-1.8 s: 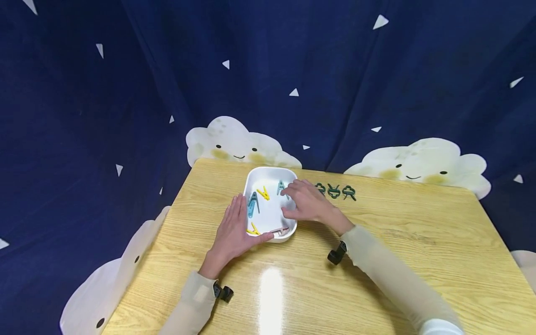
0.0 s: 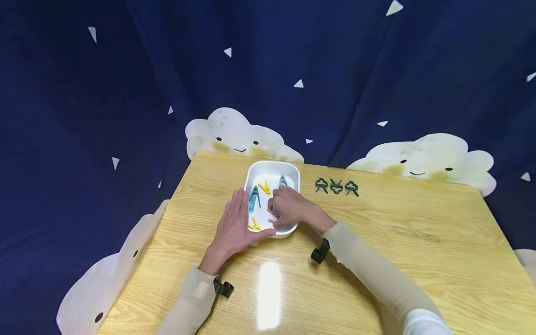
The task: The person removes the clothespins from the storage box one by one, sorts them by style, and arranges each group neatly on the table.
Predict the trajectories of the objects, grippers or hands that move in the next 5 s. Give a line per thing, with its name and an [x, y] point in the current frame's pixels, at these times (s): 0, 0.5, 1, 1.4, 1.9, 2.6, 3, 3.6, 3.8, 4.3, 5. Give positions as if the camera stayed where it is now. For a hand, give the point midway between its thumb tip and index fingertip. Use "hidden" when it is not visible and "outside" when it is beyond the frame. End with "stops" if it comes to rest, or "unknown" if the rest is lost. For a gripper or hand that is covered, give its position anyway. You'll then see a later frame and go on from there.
pink clothespin: [273, 213] [275, 208] [275, 209] [275, 210] [275, 208] [276, 211] [276, 211] [276, 209] [276, 209] [287, 199] [304, 191]
right hand: [276, 219] [275, 210] [277, 217] [283, 221] [280, 216] [279, 220] [279, 219] [277, 218] [277, 215] [287, 206] [303, 195]

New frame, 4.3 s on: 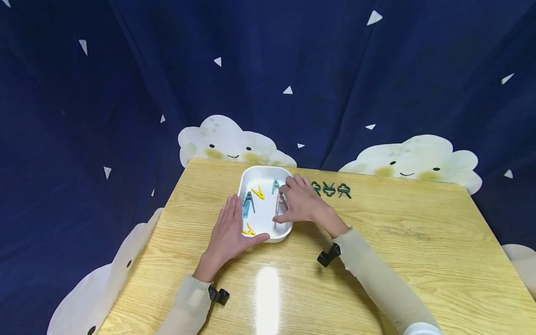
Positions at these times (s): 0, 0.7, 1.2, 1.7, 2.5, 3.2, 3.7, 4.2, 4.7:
pink clothespin: [281, 203] [296, 194] [313, 197] [316, 203] [315, 203] hidden hidden [315, 204] [315, 204]
right hand: [280, 209] [295, 199] [313, 202] [316, 211] [314, 207] [302, 195] [284, 196] stops

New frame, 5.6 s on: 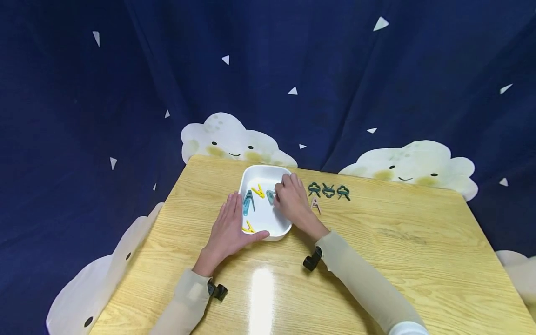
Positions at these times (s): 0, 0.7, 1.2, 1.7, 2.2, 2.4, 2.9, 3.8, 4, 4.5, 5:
right hand: [281, 196] [270, 204] [268, 210] stops

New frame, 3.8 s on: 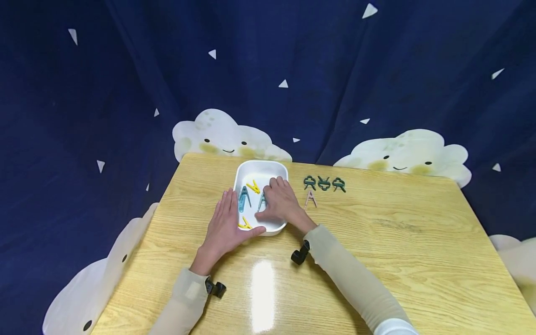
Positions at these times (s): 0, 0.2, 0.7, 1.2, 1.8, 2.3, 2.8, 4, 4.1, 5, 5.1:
light teal clothespin: [263, 200] [263, 200] [263, 200] [262, 200] [262, 196] [272, 190] [292, 183] [318, 194] [320, 195] [325, 200] [325, 200]
right hand: [265, 208] [264, 207] [264, 206] [263, 205] [261, 199] [272, 193] [292, 186] [317, 196] [320, 197] [325, 202] [324, 202]

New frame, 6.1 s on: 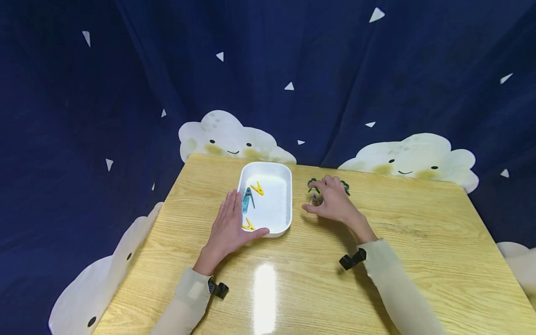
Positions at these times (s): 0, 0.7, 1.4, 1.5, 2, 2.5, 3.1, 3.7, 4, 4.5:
dark teal clothespin: [249, 195] [249, 195] [248, 195] [248, 195] [253, 200] [258, 202] [259, 204] stops
right hand: [309, 197] [272, 201] [257, 206] [258, 206] [265, 210] [261, 204] [258, 207] [258, 209] stops

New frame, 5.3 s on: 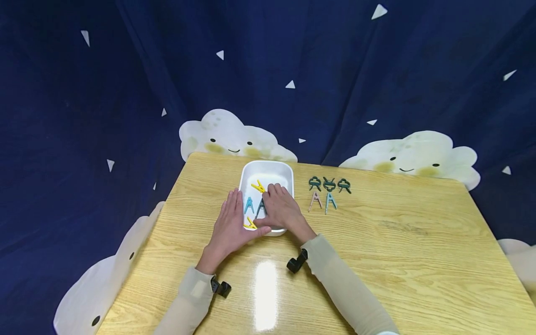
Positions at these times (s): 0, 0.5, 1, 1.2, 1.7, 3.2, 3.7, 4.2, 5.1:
dark teal clothespin: [261, 207] [261, 206] [260, 205] [260, 205] [260, 205] [292, 198] [304, 197] [326, 198] [348, 200]
right hand: [262, 212] [262, 211] [262, 211] [262, 211] [262, 212] [291, 203] [304, 202] [326, 201] [347, 203]

